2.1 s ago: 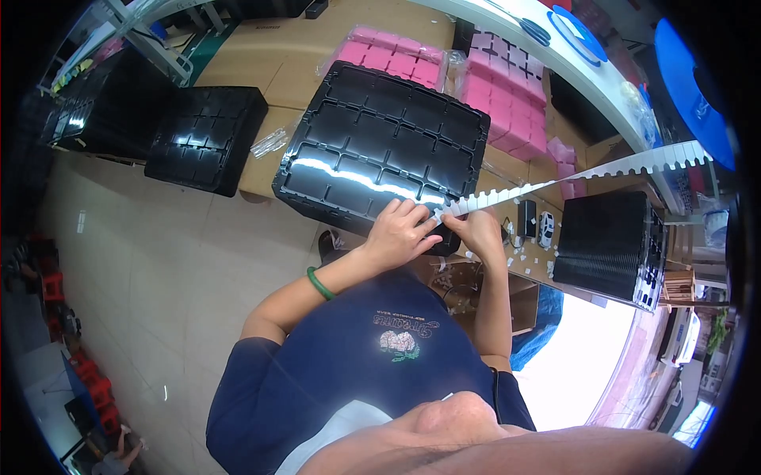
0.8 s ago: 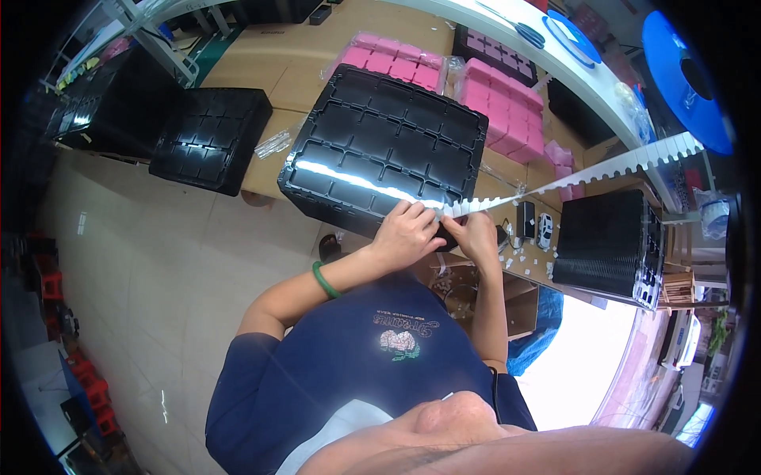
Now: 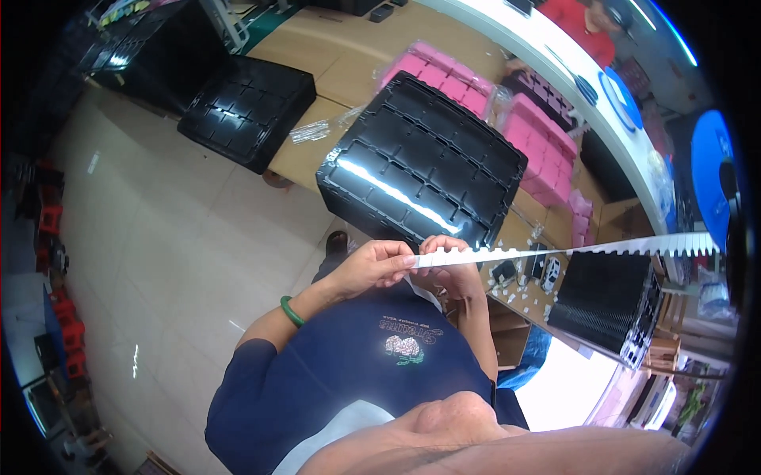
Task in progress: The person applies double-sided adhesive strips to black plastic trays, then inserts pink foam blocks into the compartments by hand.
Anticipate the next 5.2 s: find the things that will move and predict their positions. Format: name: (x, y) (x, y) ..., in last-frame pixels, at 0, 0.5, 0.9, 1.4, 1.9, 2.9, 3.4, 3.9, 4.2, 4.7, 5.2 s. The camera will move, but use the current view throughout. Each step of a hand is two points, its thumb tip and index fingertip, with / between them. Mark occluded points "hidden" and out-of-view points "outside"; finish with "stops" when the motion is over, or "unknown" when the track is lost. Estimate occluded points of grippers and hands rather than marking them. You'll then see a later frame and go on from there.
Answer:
long white notched adhesive strip: (559, 251) (546, 247) (541, 247) (542, 258) (547, 249) (551, 242) (552, 239) (553, 246) (553, 268) (550, 262) (558, 266)
small white adhesive tab: hidden (358, 179) (360, 185) (356, 186) (424, 220) hidden hidden hidden hidden hidden hidden
small white adhesive tab: hidden hidden hidden hidden hidden (433, 117) (427, 109) (497, 221) hidden hidden hidden
left hand: (412, 260)/(413, 272) (354, 250)/(357, 255) (352, 235)/(352, 243) (363, 233)/(361, 241) (363, 228)/(362, 235) (370, 213)/(368, 220) (378, 203)/(375, 210) (378, 205)/(375, 212) (385, 215)/(379, 222) (384, 222)/(380, 230) (396, 234)/(392, 241)
right hand: (431, 256)/(427, 252) (363, 180)/(368, 180) (368, 180)/(374, 179) (365, 182)/(369, 180) (434, 226)/(436, 226) (440, 117)/(441, 119) (433, 106)/(436, 106) (501, 226)/(503, 226) (495, 291)/(497, 286) (436, 276)/(433, 272) (448, 244)/(447, 237)

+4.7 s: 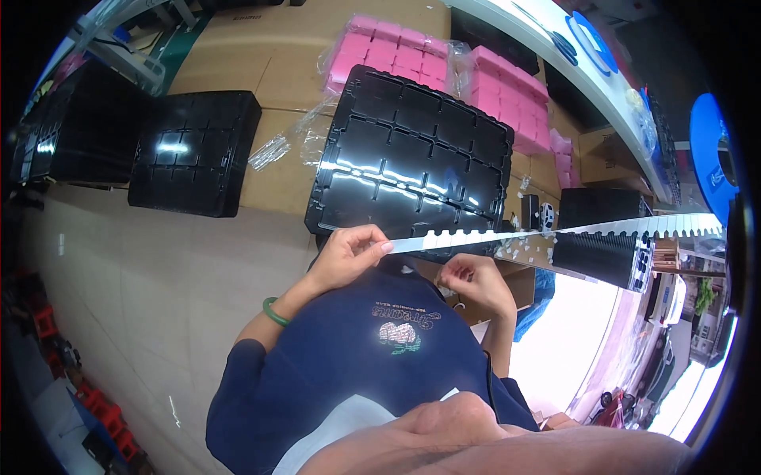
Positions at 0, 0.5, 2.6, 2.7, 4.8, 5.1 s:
pink slotted foam sheet: hidden hidden (389, 62) (389, 62) (458, 71) (467, 97)
long white notched adhesive strip: (553, 232) (564, 233) (606, 191) stops
left hand: (390, 247)/(386, 254) (404, 255)/(401, 260) (314, 86)/(320, 78) (322, 87)/(328, 79) (453, 88)/(465, 83) (418, 116)/(436, 110)
right hand: (450, 275)/(446, 270) (455, 244)/(452, 237) (523, 268)/(523, 265) (521, 269)/(521, 266) (486, 91)/(494, 78) (508, 128)/(513, 121)

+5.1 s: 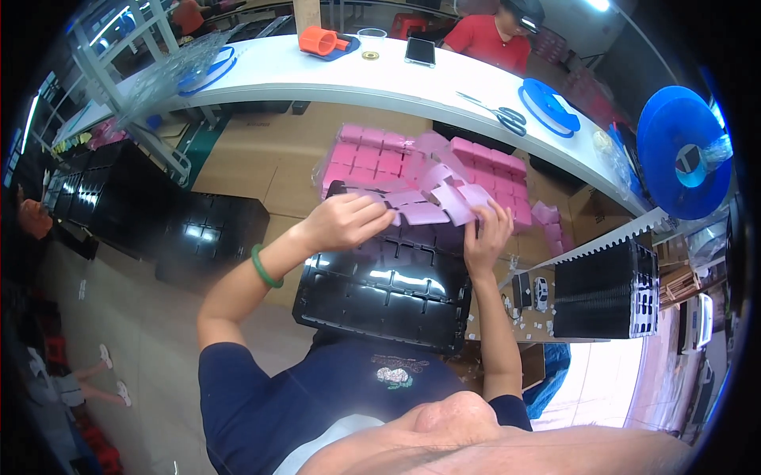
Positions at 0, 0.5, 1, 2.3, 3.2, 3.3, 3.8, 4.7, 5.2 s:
pink slotted foam sheet: (433, 194) (396, 229) (398, 251) (391, 264) stops
left hand: (376, 224)/(389, 216) (352, 265)/(354, 257) (324, 288)/(333, 278) (312, 316)/(327, 297) (362, 341)/(373, 322) (359, 342)/(369, 322) (323, 323)/(319, 316) (353, 214)/(329, 180) (353, 200)/(340, 165)
right hand: (471, 215)/(473, 208) (451, 262)/(451, 245) (467, 313)/(458, 297) (456, 339)/(447, 319) (418, 332)/(409, 323) (420, 334)/(411, 326) (449, 341)/(446, 331) (455, 239)/(488, 216) (462, 229)/(486, 211)

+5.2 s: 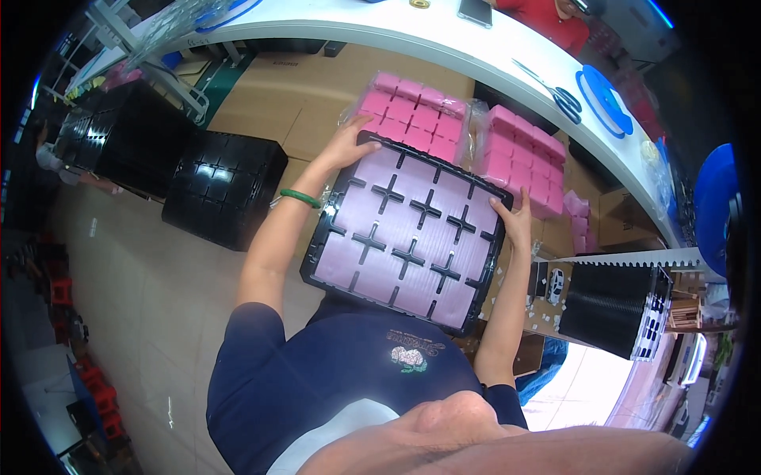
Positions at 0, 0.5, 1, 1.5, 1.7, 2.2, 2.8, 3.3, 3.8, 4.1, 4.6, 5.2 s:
black plastic tray: (410, 229) (410, 229) (410, 229) (410, 229) (410, 229) (410, 229) (410, 229) (407, 232) (393, 231) (143, 199) (214, 179) (215, 189)
pink slotted foam sheet: (410, 230) (410, 230) (410, 230) (410, 230) (410, 230) (410, 230) (410, 230) (410, 230) (397, 227) (137, 208) hidden hidden
left hand: (380, 155)/(370, 116) (378, 159)/(366, 121) (321, 239)/(303, 212) (332, 267)/(308, 218) (332, 270)/(306, 215) (362, 176)/(333, 141) (382, 154)/(356, 114) (336, 272)/(317, 227) (308, 231)/(317, 216) (65, 296)/(53, 252) (245, 213)/(245, 196) (256, 208)/(248, 198)
right hand: (490, 204)/(517, 190) (483, 205)/(512, 189) (466, 297)/(507, 276) (454, 316)/(499, 283) (453, 318)/(499, 282) (485, 234)/(531, 212) unknown

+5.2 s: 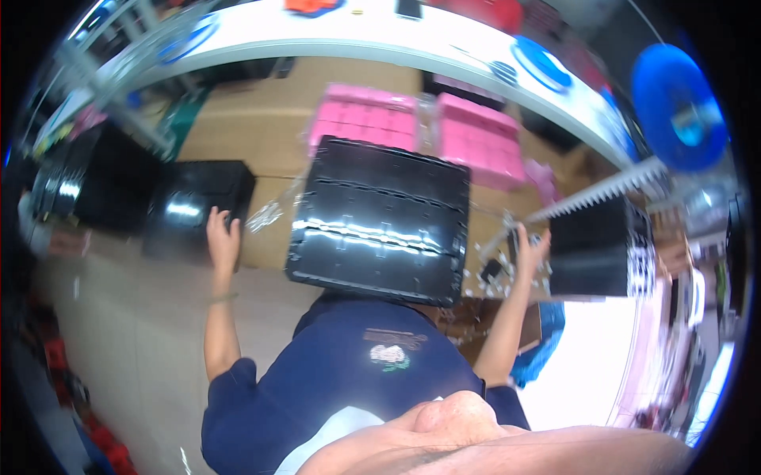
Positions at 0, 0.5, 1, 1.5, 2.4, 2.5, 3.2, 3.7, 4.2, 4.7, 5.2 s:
long white notched adhesive strip: (591, 195) (583, 194) (558, 202) (537, 272) (533, 277) (533, 276) (527, 272) (527, 258) (516, 247) (514, 247) (520, 249)
left hand: (237, 220)/(228, 212) (450, 276)/(460, 252) (465, 300)/(466, 295) (403, 335)/(396, 339) (394, 327)/(391, 334) (396, 325)/(393, 332) (399, 319)/(395, 326) (395, 311)/(389, 316) (392, 299)/(387, 305) (394, 298)/(390, 304) (399, 298)/(394, 304)
right hand: (519, 228)/(546, 231) (508, 237)/(501, 237) (475, 295)/(474, 284) (452, 280)/(454, 275) (440, 270)/(442, 266) (439, 270)/(441, 265) (445, 272)/(442, 267) (440, 277)/(444, 270) (443, 285)/(445, 274) (445, 281)/(448, 275) (452, 284)/(457, 280)

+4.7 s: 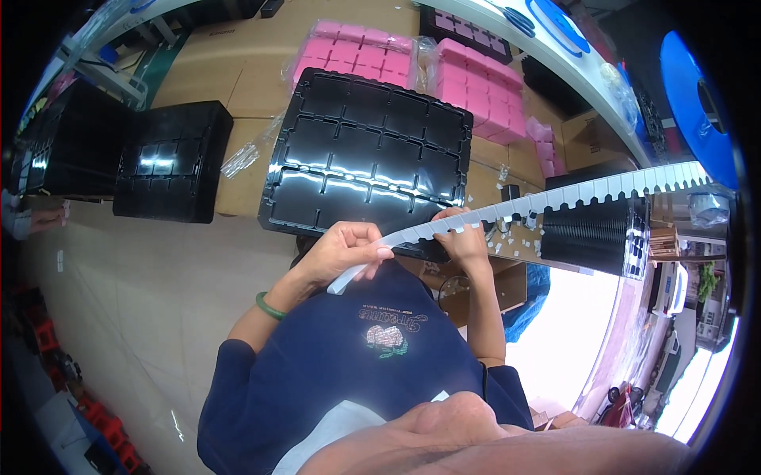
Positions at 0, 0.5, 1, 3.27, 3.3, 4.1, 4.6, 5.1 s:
long white notched adhesive strip: (535, 202) (539, 204) (562, 206) (573, 215) (573, 215) (567, 215) (564, 205) (573, 198)
small white adhesive tab: hidden hidden hidden (449, 123) (450, 124) (445, 126) (470, 150) hidden
left hand: (386, 252)/(382, 258) (392, 252)/(386, 258) (404, 256)/(407, 250) (416, 269)/(421, 271) (417, 268)/(421, 271) (411, 267)/(422, 266) (409, 253)/(420, 248) (415, 251)/(427, 243)
right hand: (438, 231)/(440, 224) (445, 235)/(451, 230) (442, 252)/(442, 237) (453, 123)/(451, 123) (453, 123)/(452, 124) (450, 125)/(453, 123) (477, 156)/(479, 155) (466, 242)/(464, 234)

